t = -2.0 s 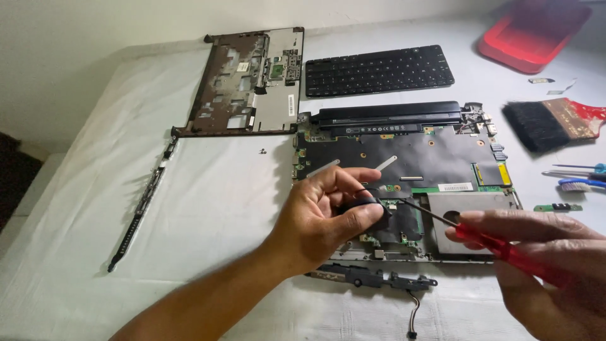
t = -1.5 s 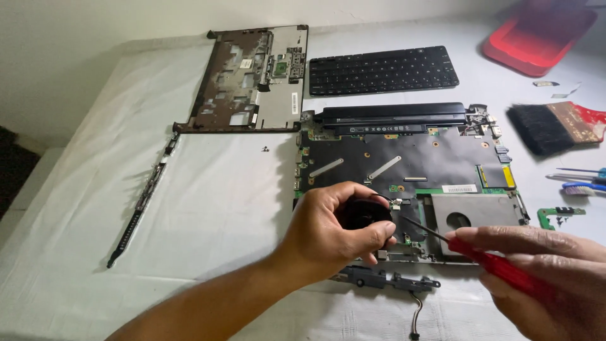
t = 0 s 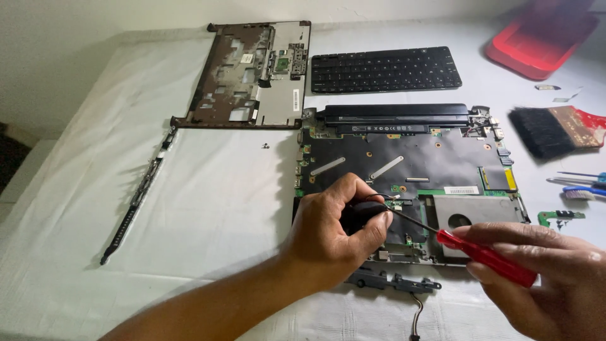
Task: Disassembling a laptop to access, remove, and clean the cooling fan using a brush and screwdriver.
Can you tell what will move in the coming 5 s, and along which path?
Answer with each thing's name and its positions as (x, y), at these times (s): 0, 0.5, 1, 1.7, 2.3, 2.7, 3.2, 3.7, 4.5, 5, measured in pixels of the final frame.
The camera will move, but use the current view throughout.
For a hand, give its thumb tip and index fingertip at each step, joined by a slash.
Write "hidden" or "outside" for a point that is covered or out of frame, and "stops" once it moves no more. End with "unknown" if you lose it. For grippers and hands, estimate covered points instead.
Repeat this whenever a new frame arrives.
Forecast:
screwdriver with translucent red handle: (450, 240) (435, 240) (433, 239) (437, 242) (438, 245) (446, 241) (452, 241) (452, 243) (446, 244) (447, 250)
left hand: (387, 218)/(377, 213) (374, 209)/(368, 198) (378, 210)/(369, 194) (379, 215)/(369, 199) (382, 218)/(374, 203) (378, 219)/(391, 203) (380, 218)/(397, 204) stops
right hand: (476, 264)/(465, 247) (450, 262)/(455, 267) (457, 257)/(440, 243) (443, 252)/(442, 235) (445, 258)/(443, 233) (454, 266)/(468, 236) (468, 263)/(475, 237) (467, 260)/(475, 239) (456, 265)/(462, 227) (450, 269)/(461, 238)

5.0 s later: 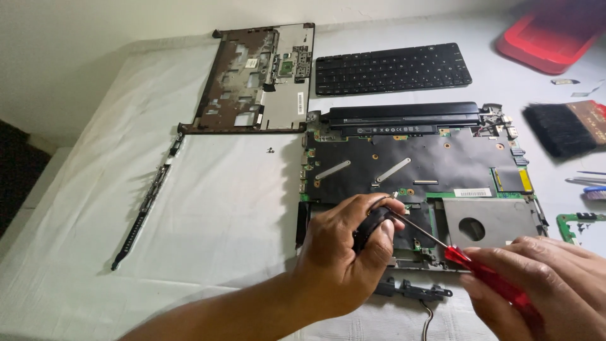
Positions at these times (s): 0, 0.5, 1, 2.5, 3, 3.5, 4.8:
screwdriver with translucent red handle: (455, 255) (455, 265) (455, 268) (436, 254) (442, 254) (448, 263) (449, 257)
left hand: (388, 225)/(398, 207) (388, 235)/(401, 217) (389, 236)/(402, 220) (390, 233)/(399, 220) (391, 231)/(400, 219) (389, 227)/(397, 214) (389, 228)/(393, 209)
right hand: (459, 274)/(470, 242) (453, 276)/(465, 246) (453, 278)/(455, 250) (445, 277)/(466, 274) (474, 282)/(451, 248) (453, 288)/(449, 266) (458, 291)/(455, 245)

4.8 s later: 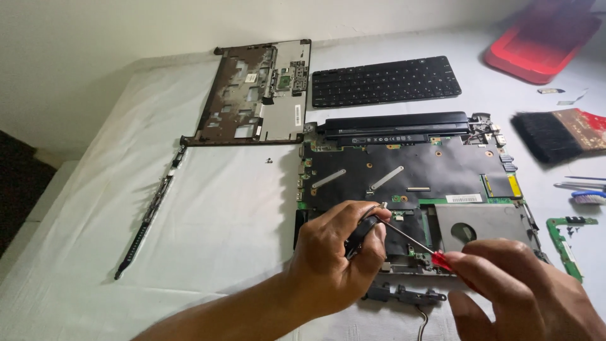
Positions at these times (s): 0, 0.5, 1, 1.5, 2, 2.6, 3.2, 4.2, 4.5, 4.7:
black laptop cooling fan: (361, 233) (365, 235) (377, 250) (385, 255) (390, 266) (391, 269) (398, 280) (408, 286) stops
screwdriver with translucent red handle: (440, 260) (433, 255) (428, 253) (421, 253) (417, 263) (421, 269) (447, 328) hidden hidden hidden
left hand: (380, 231)/(384, 213) (382, 233)/(380, 205) (391, 247)/(393, 215) (397, 250)/(399, 219) (403, 255)/(406, 229) (405, 258)/(408, 233) (414, 277)/(415, 243) (423, 283)/(421, 251) (421, 281)/(419, 248) (430, 288)/(421, 251)
right hand: (450, 293)/(446, 248) (442, 270)/(440, 252) (440, 264)/(423, 254) (441, 265)/(420, 264) (425, 278)/(418, 283) (430, 284)/(424, 287) (418, 296)/(441, 299) (416, 289)/(451, 296) (420, 290)/(423, 288) (416, 283)/(442, 296)

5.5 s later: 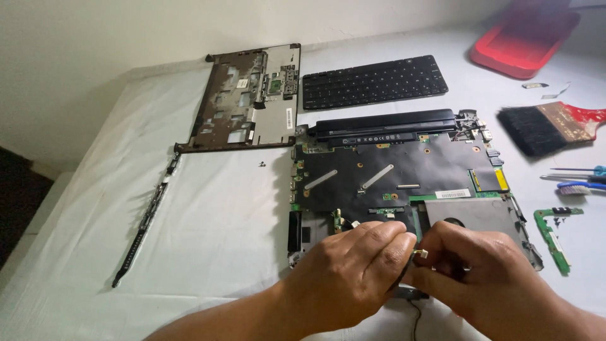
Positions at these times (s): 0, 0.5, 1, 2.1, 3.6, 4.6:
black laptop cooling fan: (401, 275) (397, 270) (397, 268) (365, 239) (381, 256) (389, 267)
screwdriver with translucent red handle: hidden (434, 309) hidden (439, 280) (470, 244) (454, 247)
left hand: (399, 257)/(409, 237) (398, 257)/(408, 232) (397, 254)/(407, 233) (379, 235)/(386, 208) (390, 250)/(399, 220) (393, 269)/(410, 221)
right hand: (405, 277)/(437, 274) (411, 272)/(409, 271) (410, 270)/(430, 261) (410, 251)/(426, 237) (419, 255)/(431, 268) (413, 251)/(428, 257)

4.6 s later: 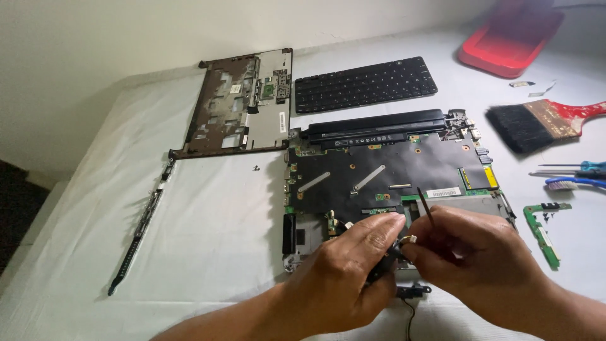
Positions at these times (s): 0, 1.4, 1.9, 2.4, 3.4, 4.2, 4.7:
black laptop cooling fan: (383, 265) (352, 245) (339, 246) (354, 248) (356, 252) (363, 253) (363, 255)
screwdriver with translucent red handle: (447, 244) (599, 207) (600, 218) (585, 221) (579, 222) (589, 209) (590, 211)
left hand: (386, 267)/(401, 219) (364, 244)/(379, 207) (349, 248)/(363, 211) (364, 248)/(379, 212) (366, 253)/(381, 214) (372, 254)/(387, 213) (372, 254)/(386, 216)
right hand: (407, 250)/(422, 255) (587, 216)/(585, 217) (587, 220)/(574, 216) (571, 227)/(578, 200) (565, 226)/(567, 194) (558, 220)/(571, 203) (570, 220)/(567, 220)

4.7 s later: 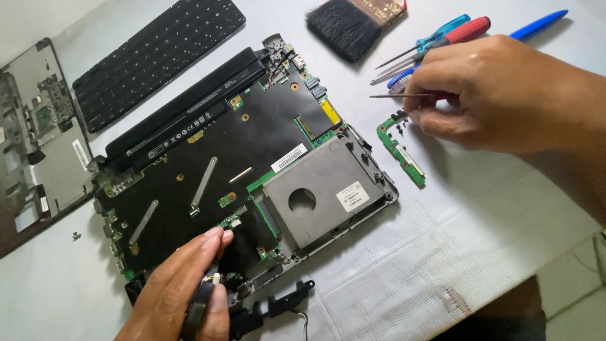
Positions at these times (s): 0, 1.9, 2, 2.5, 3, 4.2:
screwdriver with translucent red handle: (434, 97) outside (447, 42) (443, 49) stops
right hand: (421, 116)/(418, 116) outside/(498, 31) (453, 18)/(461, 38) (420, 68)/(417, 29) (417, 69)/(416, 31) (416, 66)/(422, 35)

